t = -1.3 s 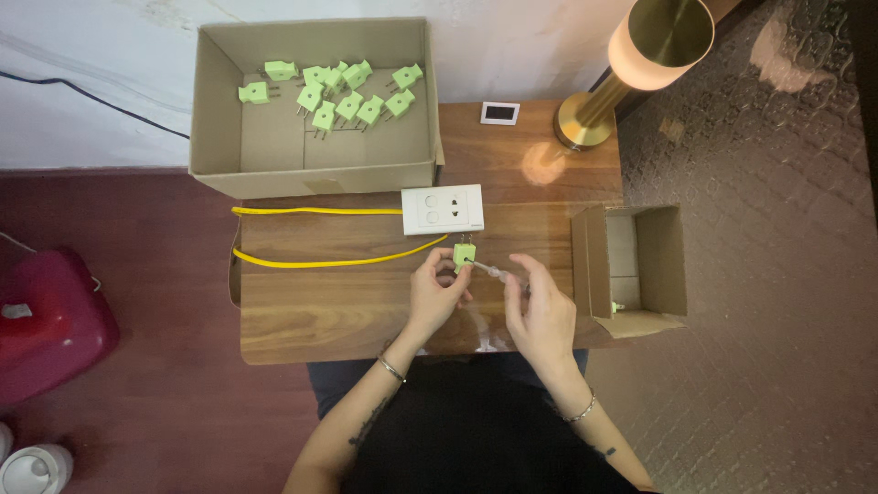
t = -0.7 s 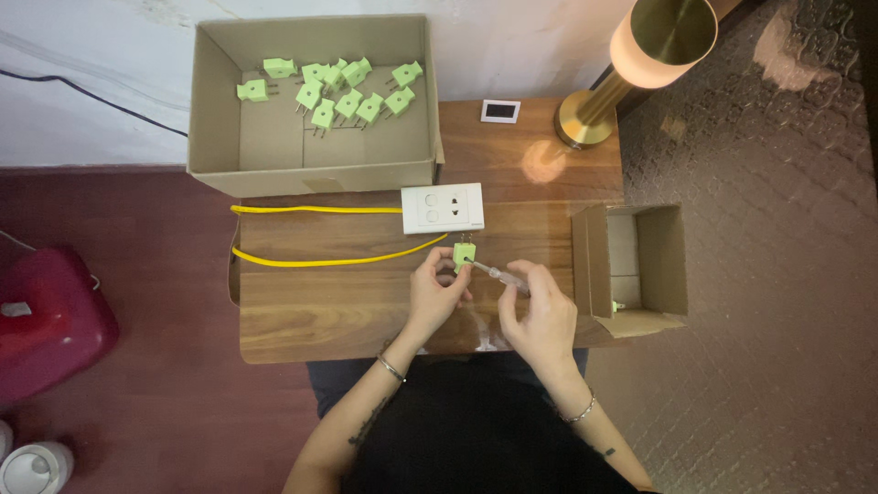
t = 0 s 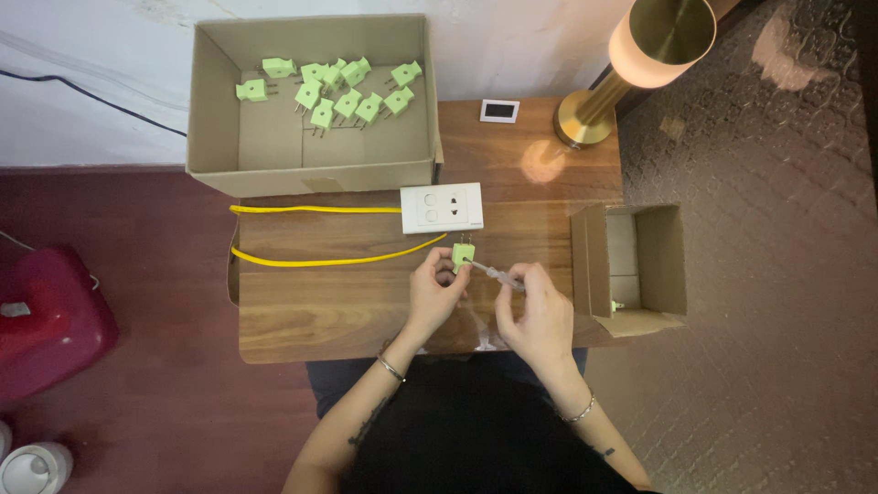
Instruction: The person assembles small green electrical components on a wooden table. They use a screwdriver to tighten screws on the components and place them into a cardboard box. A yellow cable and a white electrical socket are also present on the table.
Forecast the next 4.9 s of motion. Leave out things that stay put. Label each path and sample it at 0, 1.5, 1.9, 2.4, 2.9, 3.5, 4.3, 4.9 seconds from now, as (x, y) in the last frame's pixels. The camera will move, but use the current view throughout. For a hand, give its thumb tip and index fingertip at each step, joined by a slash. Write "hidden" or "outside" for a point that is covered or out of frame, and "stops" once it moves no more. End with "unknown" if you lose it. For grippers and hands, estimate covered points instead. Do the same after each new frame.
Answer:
clear-handled tester screwdriver: (498, 274) (489, 277) (490, 274) (492, 276) (503, 272) (528, 247) (515, 235) (513, 235)
green two-pin plug: (462, 254) (460, 258) (461, 256) (462, 256) (462, 254) (467, 257) (476, 261) (643, 264)
left hand: (468, 267)/(462, 258) (460, 269)/(458, 257) (461, 269)/(459, 256) (463, 268)/(462, 256) (465, 266)/(464, 254) (465, 267)/(466, 257) (476, 269)/(472, 260) (636, 279)/(640, 258)
right hand: (506, 290)/(508, 279) (493, 290)/(498, 282) (491, 283)/(505, 284) (491, 280)/(509, 288) (506, 272)/(519, 279) (530, 261)/(538, 255) (514, 251)/(524, 240) (537, 256)/(538, 248)

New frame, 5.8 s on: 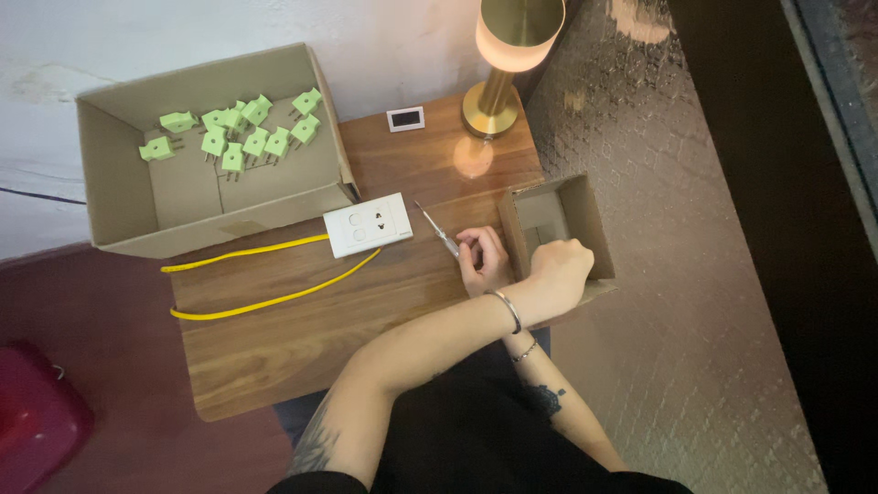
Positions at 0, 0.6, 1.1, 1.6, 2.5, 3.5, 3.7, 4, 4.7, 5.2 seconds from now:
clear-handled tester screwdriver: (444, 237) (444, 237) (440, 240) (436, 243) (437, 240) (437, 241) (436, 239) (435, 239) (436, 235) (421, 259)
green two-pin plug: (305, 129) (305, 129) (305, 129) (305, 129) (308, 115) (408, 272) stops
left hand: (565, 278)/(568, 276) (570, 272)/(573, 274) (466, 193)/(461, 189) (291, 138)/(284, 130) (317, 125)/(301, 106) (412, 285)/(396, 292) (414, 286)/(399, 279) (409, 282)/(398, 265) stops
right hand: (463, 245)/(458, 237) (463, 245)/(458, 238) (462, 245)/(460, 240) (463, 248)/(454, 245) (462, 247)/(454, 244) (456, 251)/(450, 243) (455, 251)/(449, 242) (444, 254)/(441, 240) (444, 250)/(452, 243) (419, 265)/(423, 255)

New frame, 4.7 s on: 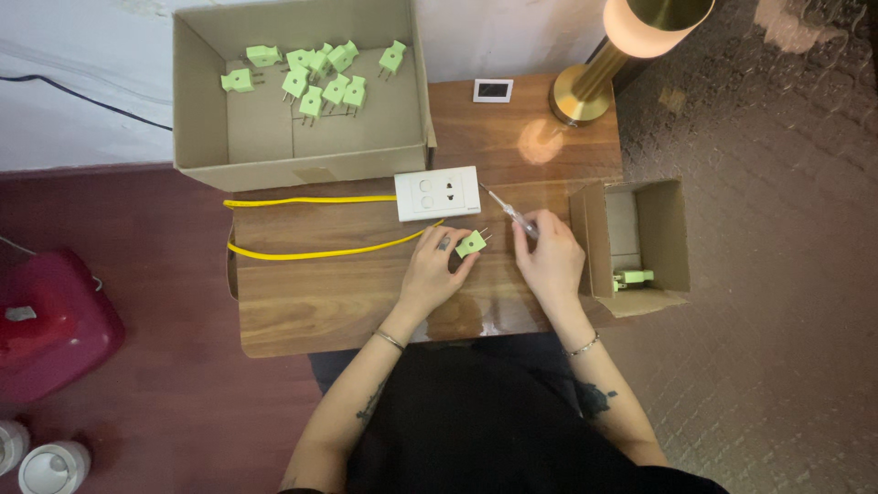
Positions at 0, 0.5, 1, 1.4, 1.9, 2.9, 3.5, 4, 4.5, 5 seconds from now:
clear-handled tester screwdriver: (512, 213) (503, 234) (499, 231) (494, 227) (485, 228) (469, 237) (480, 230) (480, 238) (485, 241) (476, 232)
right hand: (516, 229)/(526, 224) (499, 239)/(506, 230) (493, 234)/(497, 222) (488, 233)/(489, 211) (469, 230)/(474, 217) (474, 237)/(447, 214) (482, 230)/(461, 220) (470, 247)/(472, 235) (470, 251)/(476, 232) (483, 232)/(462, 214)

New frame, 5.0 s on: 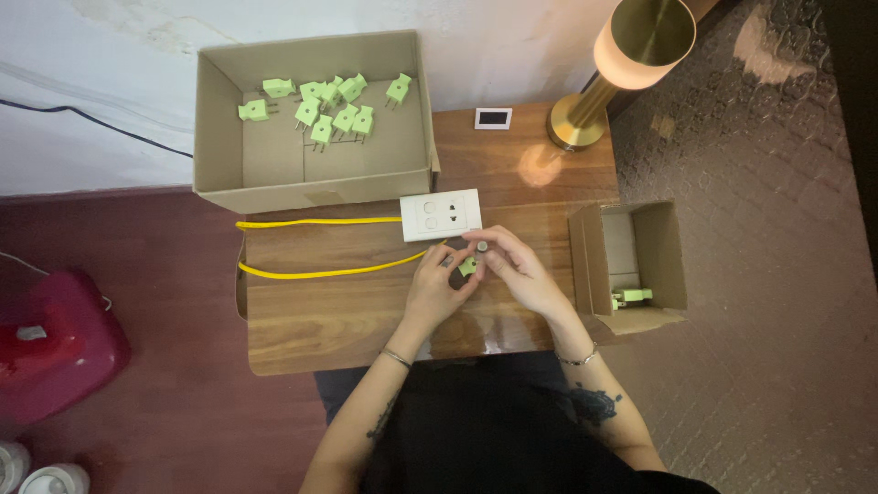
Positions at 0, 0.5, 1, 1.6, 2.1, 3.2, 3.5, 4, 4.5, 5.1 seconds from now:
right hand: (486, 252)/(466, 235) (471, 268)/(474, 254) (471, 269)/(479, 247) (475, 262)/(470, 228) (471, 263)/(468, 249) (484, 250)/(471, 223) (461, 269)/(469, 254) (483, 253)/(467, 233) (470, 263)/(467, 237) (483, 254)/(469, 227)

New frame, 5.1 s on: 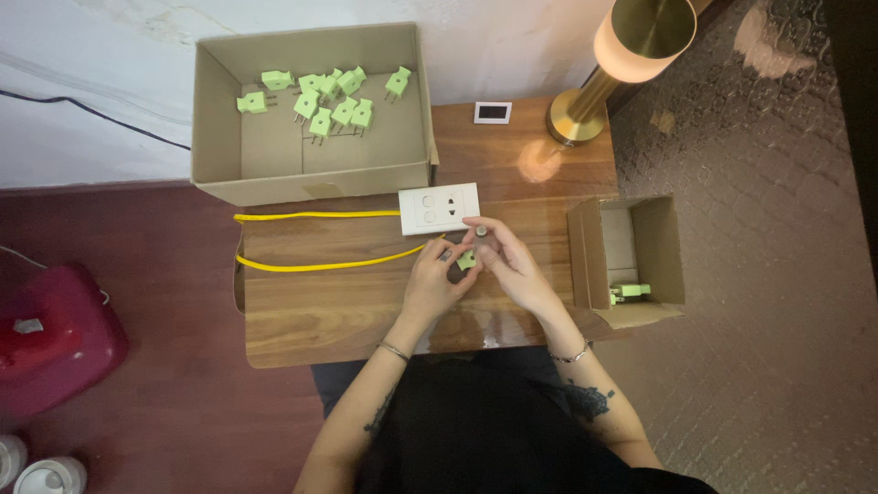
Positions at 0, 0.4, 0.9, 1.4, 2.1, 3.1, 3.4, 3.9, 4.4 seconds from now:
clear-handled tester screwdriver: (477, 239) (474, 248) (479, 245) (482, 241) (475, 247) (529, 231) (519, 215) stops
right hand: (481, 247)/(467, 220) (468, 254)/(471, 241) (463, 263)/(469, 228) (484, 240)/(465, 226) (470, 254)/(466, 240) (514, 228)/(519, 221) (519, 230)/(522, 227) (517, 239)/(513, 232) (499, 249)/(494, 236)

